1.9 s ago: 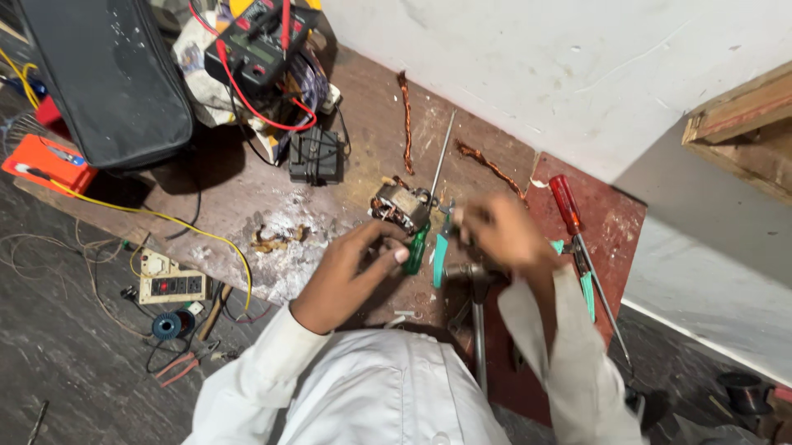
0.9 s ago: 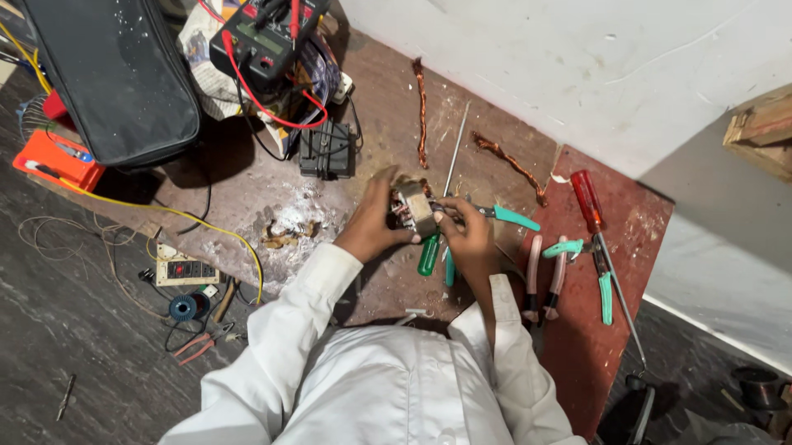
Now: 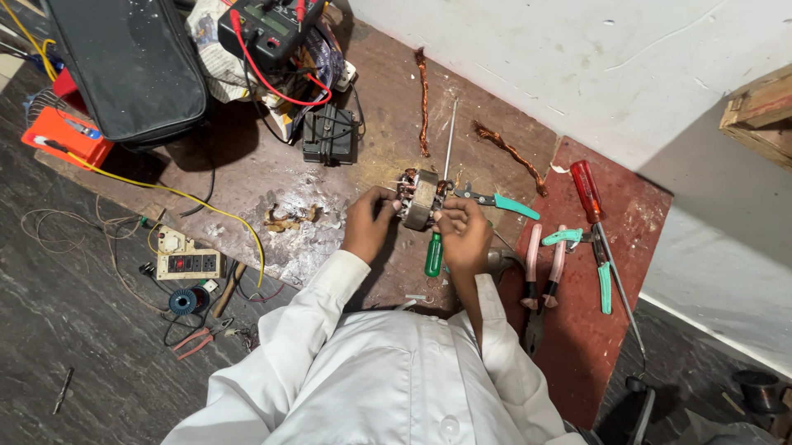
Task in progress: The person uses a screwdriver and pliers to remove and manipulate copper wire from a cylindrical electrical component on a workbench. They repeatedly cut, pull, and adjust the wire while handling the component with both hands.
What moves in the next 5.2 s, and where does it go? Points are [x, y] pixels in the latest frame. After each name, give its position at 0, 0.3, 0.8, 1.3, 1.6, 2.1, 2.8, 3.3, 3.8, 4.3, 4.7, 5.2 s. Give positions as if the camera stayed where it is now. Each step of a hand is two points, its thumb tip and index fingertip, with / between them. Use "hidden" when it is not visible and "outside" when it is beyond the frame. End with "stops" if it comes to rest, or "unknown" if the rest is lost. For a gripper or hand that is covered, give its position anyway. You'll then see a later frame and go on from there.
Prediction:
motor stator with copper windings: [420, 199] [420, 200] [418, 199] [418, 201] [417, 200] [417, 200] [418, 201] [419, 199] [417, 200] [415, 199] [417, 203] [410, 232]
left hand: [395, 203]/[390, 200] [397, 206]/[390, 202] [397, 206]/[390, 201] [404, 202]/[402, 194] [403, 200]/[404, 196] [401, 202]/[401, 194] [399, 202]/[399, 193] [397, 201]/[400, 195] [396, 202]/[397, 198] [394, 198]/[389, 189] [404, 175]/[398, 179] [398, 210]/[393, 220]
right hand: [438, 215]/[446, 204] [440, 214]/[450, 204] [440, 214]/[450, 204] [439, 212]/[440, 209] [436, 211]/[436, 212] [438, 213]/[438, 209] [437, 214]/[438, 211] [438, 214]/[438, 210] [439, 214]/[438, 211] [448, 217]/[446, 207] [453, 193]/[439, 201] [433, 220]/[431, 235]

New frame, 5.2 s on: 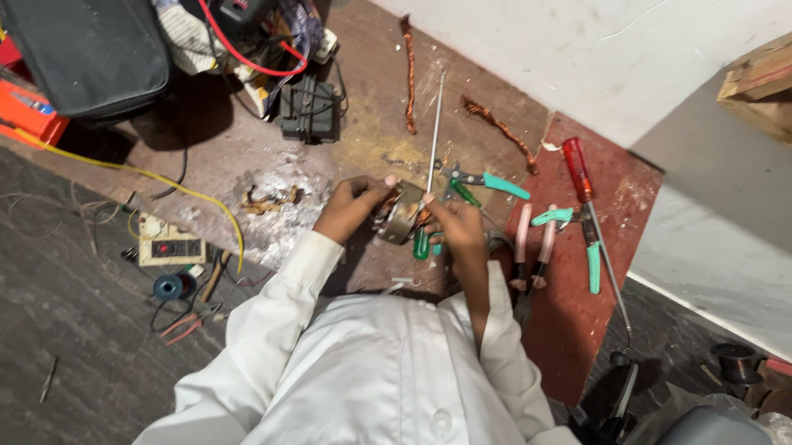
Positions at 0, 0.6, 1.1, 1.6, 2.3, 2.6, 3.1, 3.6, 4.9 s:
motor stator with copper windings: [402, 211] [396, 218] [418, 213] [417, 215] [417, 217] [412, 223] [419, 219] stops
left hand: [390, 188]/[385, 199] [394, 195]/[378, 213] [409, 205]/[388, 219] [396, 201]/[399, 214] [395, 206]/[394, 219] [391, 218]/[391, 215] [408, 241]/[386, 219] [415, 244]/[386, 213] [413, 225]/[395, 208]
right hand: [426, 198]/[424, 213] [416, 217]/[417, 225] [435, 223]/[437, 228] [439, 226]/[441, 224] [426, 240]/[439, 243] [429, 248]/[445, 245] [436, 246]/[445, 220] [437, 246]/[444, 221] [473, 261]/[499, 237]

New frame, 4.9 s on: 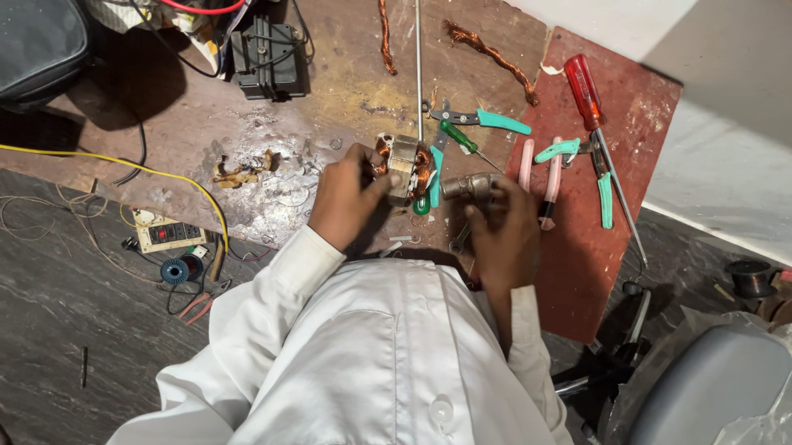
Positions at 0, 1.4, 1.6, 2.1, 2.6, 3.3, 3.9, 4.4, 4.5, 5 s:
steel claw hammer: [478, 189] [478, 189] [478, 189] [478, 189] [475, 191] [480, 194] [476, 228] [497, 226] [439, 219] [456, 221]
left hand: [395, 180]/[372, 163] [346, 167]/[350, 158] [365, 157]/[369, 157] [365, 147]/[375, 156] [380, 138]/[377, 148] [398, 205]/[414, 137] [409, 126]/[412, 128] [402, 124]/[398, 130] [404, 121]/[398, 126] [398, 130]/[396, 130]
right hand: [466, 212]/[494, 181] [430, 158]/[418, 153] [434, 158]/[411, 175] [415, 176]/[405, 189] [448, 220]/[471, 205] [453, 223]/[473, 198] [452, 240]/[460, 231] [448, 228]/[457, 208] [419, 231]/[433, 198] [422, 227]/[435, 205]

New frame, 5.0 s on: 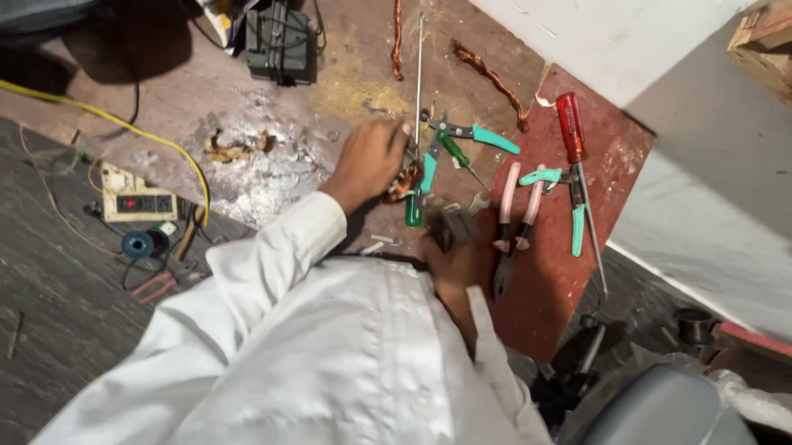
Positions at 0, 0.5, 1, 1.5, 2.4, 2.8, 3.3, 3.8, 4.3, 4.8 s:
motor stator with copper windings: [403, 173] [406, 182] [407, 180] [388, 191] [396, 202] [410, 214] [409, 208] [405, 214] stops
teal-handled wire cutter: [450, 132] [450, 132] [450, 132] [450, 132] [479, 95] [496, 277] [450, 276] [459, 259] [454, 250] [437, 264]
steel claw hammer: [453, 230] [457, 213] [477, 214] [460, 212] [471, 208] stops
left hand: [405, 143]/[402, 143] [411, 138]/[407, 143] [410, 134]/[403, 143] [389, 224]/[406, 155] [405, 238]/[392, 170] [405, 244]/[407, 182] [414, 243]/[389, 153] [409, 245]/[381, 194] [408, 247]/[381, 194] [407, 246]/[387, 190]
right hand: [417, 235]/[431, 217] [433, 228]/[444, 216] [444, 225]/[448, 234] [459, 214]/[476, 227] [499, 122]/[508, 107] [508, 307]/[505, 285] [441, 302]/[434, 259] [466, 289]/[443, 268] [468, 273]/[454, 266] [435, 276]/[429, 271]

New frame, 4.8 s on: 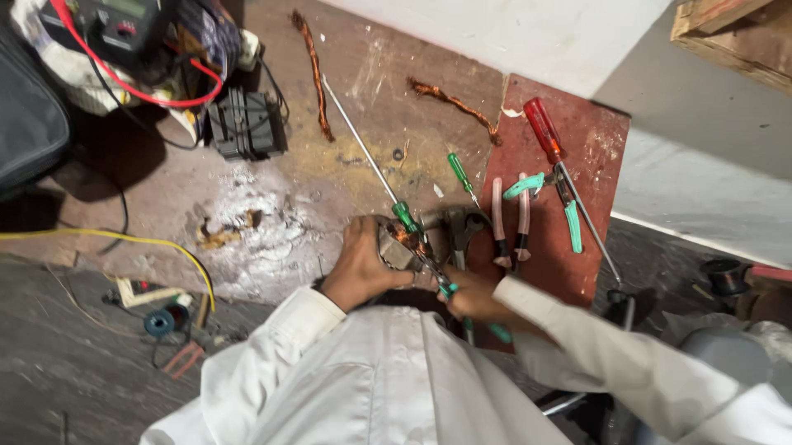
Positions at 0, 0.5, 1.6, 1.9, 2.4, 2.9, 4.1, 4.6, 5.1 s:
motor stator with copper windings: [398, 245] [416, 233] [403, 231] [404, 235] [405, 233] [402, 233] [401, 233] [383, 184] [385, 181]
teal-handled wire cutter: [443, 284] [452, 275] [448, 266] [450, 274] [448, 272] [448, 267] [443, 269] [419, 230] [418, 221]
left hand: [408, 275]/[378, 221] [430, 267]/[399, 206] [413, 265]/[382, 210] [413, 266]/[379, 207] [413, 266]/[383, 210] [413, 266]/[381, 209] [408, 265]/[378, 209] [390, 221]/[365, 168] [386, 219]/[369, 160]
right hand: [443, 295]/[438, 291] [435, 291]/[426, 278] [457, 290]/[446, 278] [441, 287]/[434, 283] [449, 293]/[441, 285] [449, 286]/[448, 287] [452, 298]/[431, 276] [427, 253]/[409, 237] [413, 242]/[409, 232]

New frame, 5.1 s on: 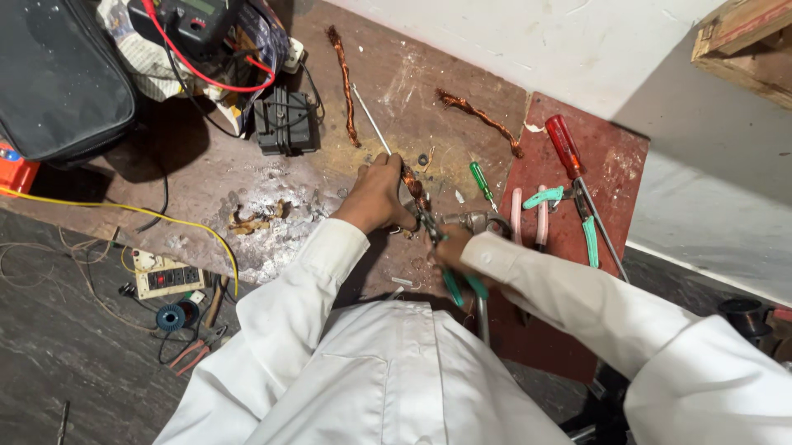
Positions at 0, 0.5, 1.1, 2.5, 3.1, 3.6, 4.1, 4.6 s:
right hand: [430, 255]/[427, 246] [426, 245]/[428, 245] [432, 248]/[427, 244] [439, 278]/[427, 269] [464, 281]/[443, 269] [446, 264]/[437, 253] [434, 270]/[420, 254] [436, 273]/[414, 242]

